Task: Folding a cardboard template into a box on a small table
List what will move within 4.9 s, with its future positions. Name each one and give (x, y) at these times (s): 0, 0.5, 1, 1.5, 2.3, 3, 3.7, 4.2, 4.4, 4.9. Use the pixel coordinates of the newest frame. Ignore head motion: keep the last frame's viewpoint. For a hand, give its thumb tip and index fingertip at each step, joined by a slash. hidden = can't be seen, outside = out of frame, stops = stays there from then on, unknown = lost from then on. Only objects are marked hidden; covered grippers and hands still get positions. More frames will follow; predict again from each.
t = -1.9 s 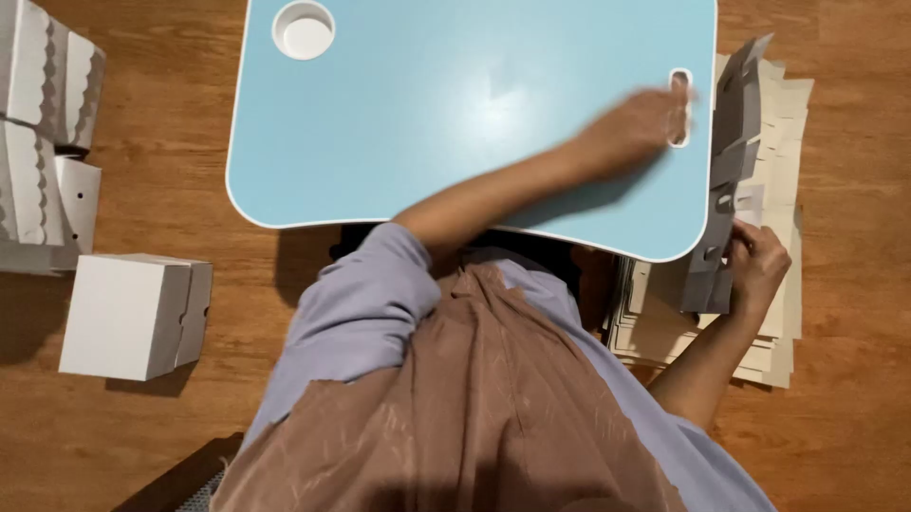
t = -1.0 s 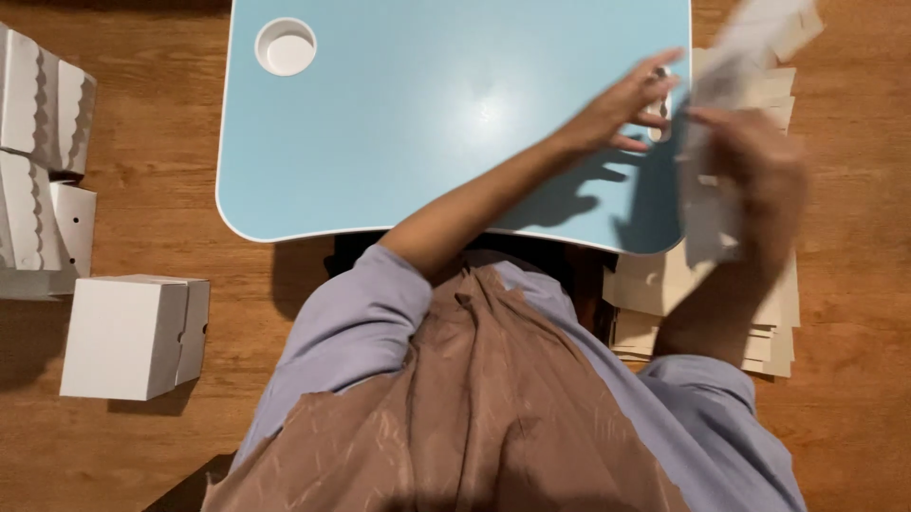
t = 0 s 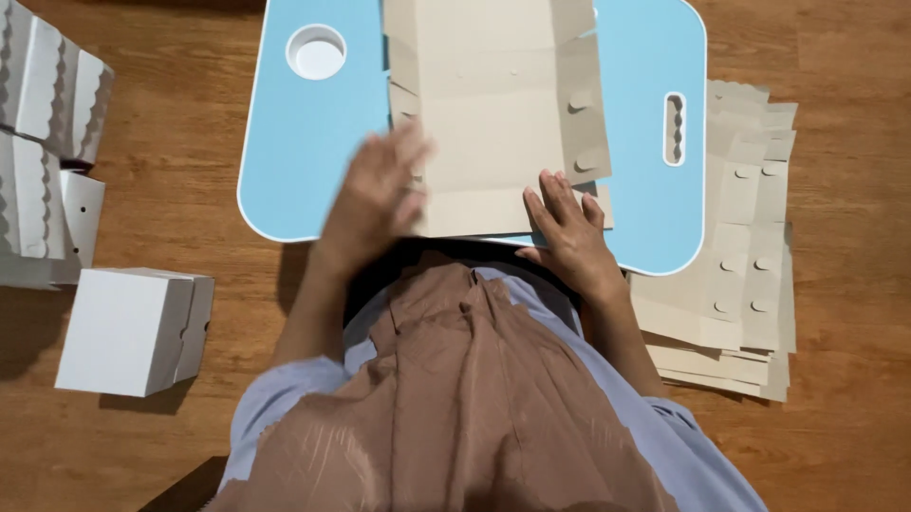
white and beige cardboard box template: (492, 85) (521, 88) (516, 100) (514, 98) (505, 104) (512, 103) (511, 104) (511, 105) (511, 104) (513, 120)
left hand: (423, 195)/(430, 141) (426, 240)/(443, 207) (441, 237)/(446, 224) (416, 244)/(442, 210) (420, 200)/(396, 202) (496, 256)/(512, 213) (468, 261)/(477, 206) (489, 275)/(502, 211) (462, 256)/(484, 209) (420, 237)/(440, 216)
right hand: (521, 255)/(525, 192) (546, 260)/(540, 212) (551, 260)/(551, 227) (565, 267)/(565, 202) (598, 208)/(599, 202) (558, 201)/(578, 177) (510, 277)/(547, 206) (472, 281)/(503, 205) (491, 276)/(520, 207) (568, 256)/(560, 227)

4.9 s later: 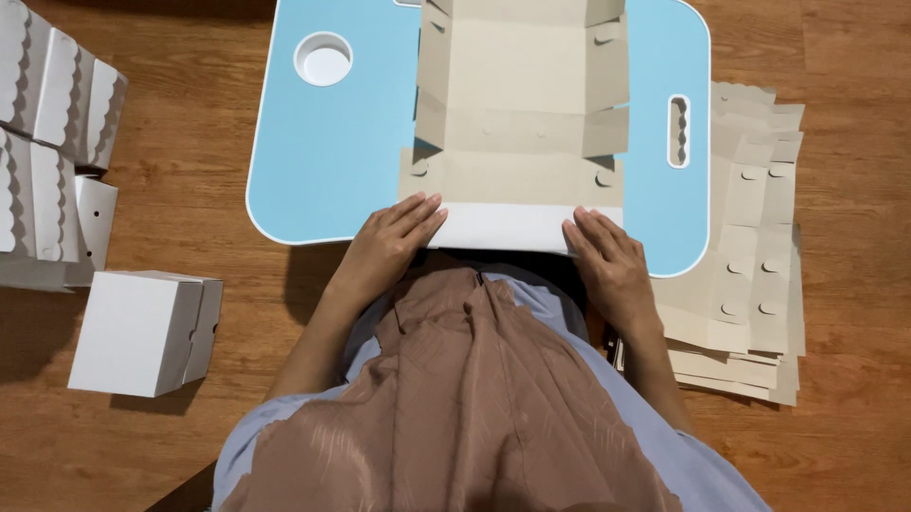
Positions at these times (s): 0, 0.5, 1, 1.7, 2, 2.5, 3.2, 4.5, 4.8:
white and beige cardboard box template: (517, 119) (519, 143) (526, 128) (518, 121) (514, 119) (514, 116) stops
left hand: (424, 236)/(444, 215) (411, 240)/(423, 225) (426, 120)/(408, 71) (427, 145)/(387, 79) (417, 151)/(388, 83) (509, 187)/(523, 142) (503, 181)/(510, 146) (508, 181)/(508, 121) (510, 182)/(507, 125)
right hand: (573, 255)/(565, 226) (620, 261)/(616, 249) (634, 119)/(649, 90) (624, 122)/(640, 89) (610, 119)/(639, 88) (605, 130)/(632, 95) (484, 155)/(494, 112) (499, 148)/(509, 110) (502, 155)/(511, 113)

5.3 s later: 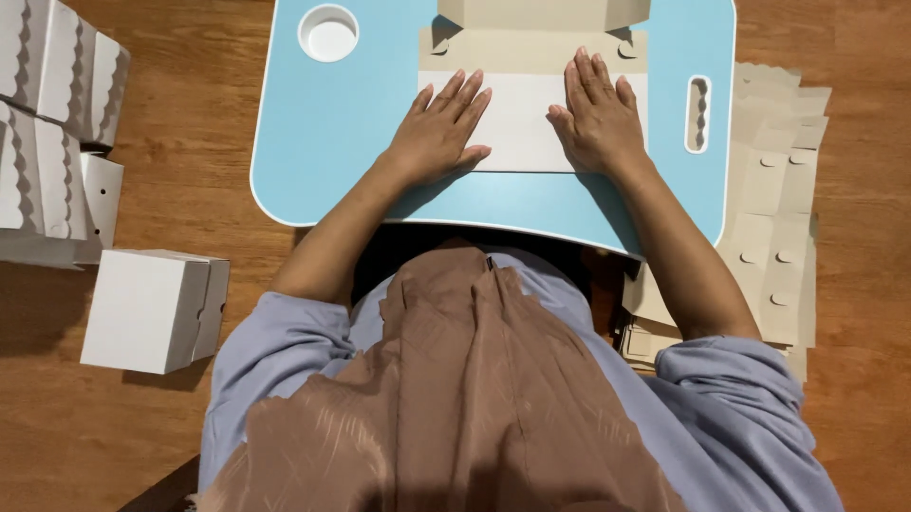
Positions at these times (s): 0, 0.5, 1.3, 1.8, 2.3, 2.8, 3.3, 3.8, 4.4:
left hand: (486, 149)/(487, 91) (515, 114)/(505, 86) (488, 49)/(498, 50) (455, 39)/(454, 44) (457, 32)/outside (444, 22)/(436, 20) (454, 26)/(436, 29) (439, 24)/(452, 17) (398, 6)/outside
right hand: (554, 105)/(570, 63) (561, 30)/(573, 2) (641, 41)/(627, 3) (630, 41)/(610, 41) (631, 40)/(608, 37) (625, 37)/(600, 27) (633, 40)/(607, 26) (630, 35)/(608, 23) (608, 44)/(586, 33)

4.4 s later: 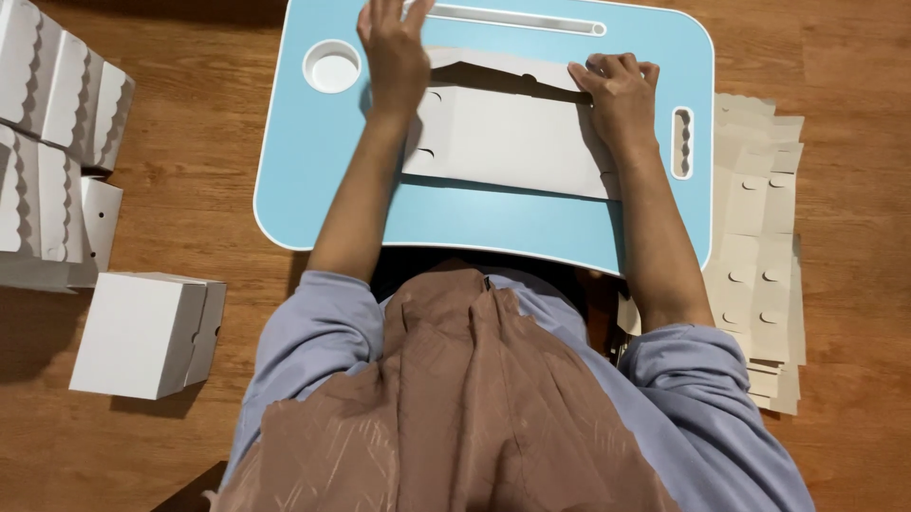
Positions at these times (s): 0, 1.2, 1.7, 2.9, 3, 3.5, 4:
white and beige cardboard box template: (512, 121) (519, 99) stops
left hand: (397, 45)/outside (525, 98)/(524, 54) (512, 91)/(510, 49) (513, 89)/(510, 48) (513, 89)/(530, 58) (518, 92)/(535, 61) (484, 66)/(487, 31)
right hand: (593, 81)/(572, 71) (525, 80)/(546, 46) (584, 64)/(604, 34) (568, 72)/(585, 38) (568, 69)/(587, 37) (536, 81)/(544, 47) (574, 64)/(598, 34)

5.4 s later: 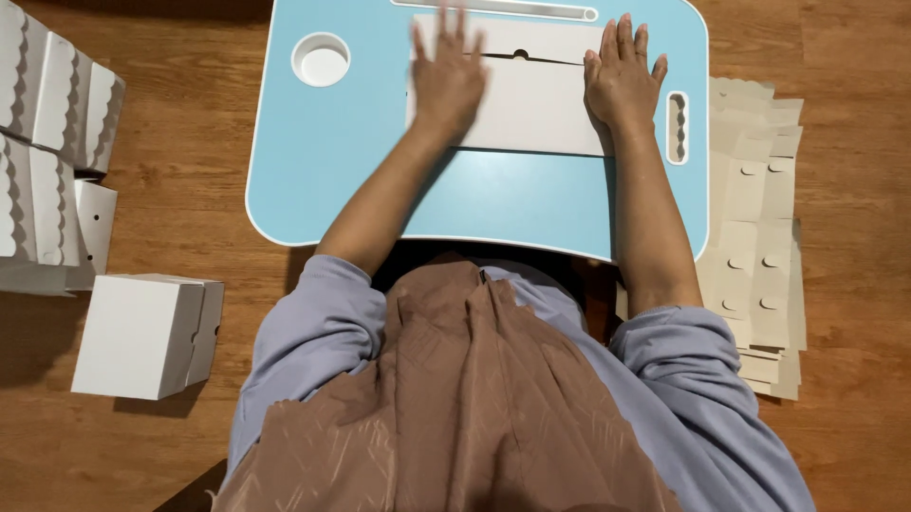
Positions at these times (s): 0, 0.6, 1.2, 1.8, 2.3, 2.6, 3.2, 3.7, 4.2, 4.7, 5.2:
white and beige cardboard box template: (521, 87) (525, 88) (529, 88) (529, 87) (532, 81) (524, 110) (527, 117) (518, 118) stops
left hand: (487, 64)/(484, 28) (464, 97)/(456, 52) (460, 89)/(429, 34) (429, 70)/(415, 61) (422, 73)/(411, 66) (417, 187)/(416, 185) (429, 244)/(440, 181) (416, 226)/(437, 190) (421, 217)/(446, 194) (423, 200)/(436, 152) (447, 252)/(450, 186)
right hand: (595, 52)/(612, 20) (477, 98)/(496, 52) (597, 79)/(616, 42) (633, 56)/(665, 16) (672, 59)/(689, 36) (620, 203)/(628, 186) (578, 216)/(596, 190) (613, 233)/(651, 203) (605, 235)/(628, 204) (552, 246)/(597, 210) (555, 247)/(586, 204)

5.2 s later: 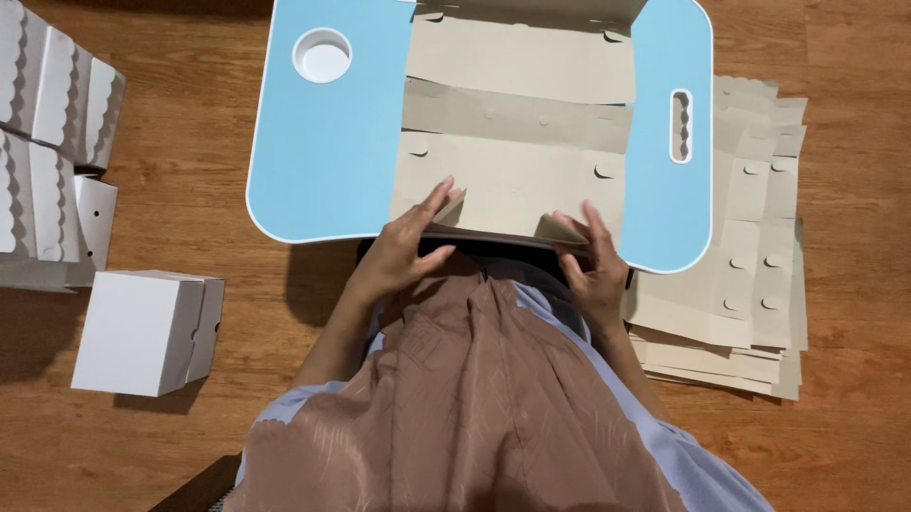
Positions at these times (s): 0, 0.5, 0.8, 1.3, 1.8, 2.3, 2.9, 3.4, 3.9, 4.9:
white and beige cardboard box template: (515, 114) (520, 103) (519, 103) (519, 99) (518, 100) (518, 100) (514, 101) (514, 102) (515, 97) (505, 94)
left hand: (450, 249)/(454, 182) (472, 225)/(484, 215) (476, 242)/(485, 224) (502, 276)/(538, 232) (502, 270)/(541, 236) (505, 268)/(538, 239) (501, 237)/(510, 197) (432, 164)/(407, 110) (437, 148)/(408, 93) (482, 170)/(483, 136)
right hand: (558, 243)/(590, 200) (566, 226)/(550, 227) (553, 237)/(541, 232) (541, 247)/(538, 230) (608, 183)/(637, 147) (537, 183)/(556, 141) (524, 193)/(534, 161) (525, 194)/(535, 163) (530, 195)/(534, 164) (528, 177)/(529, 141)

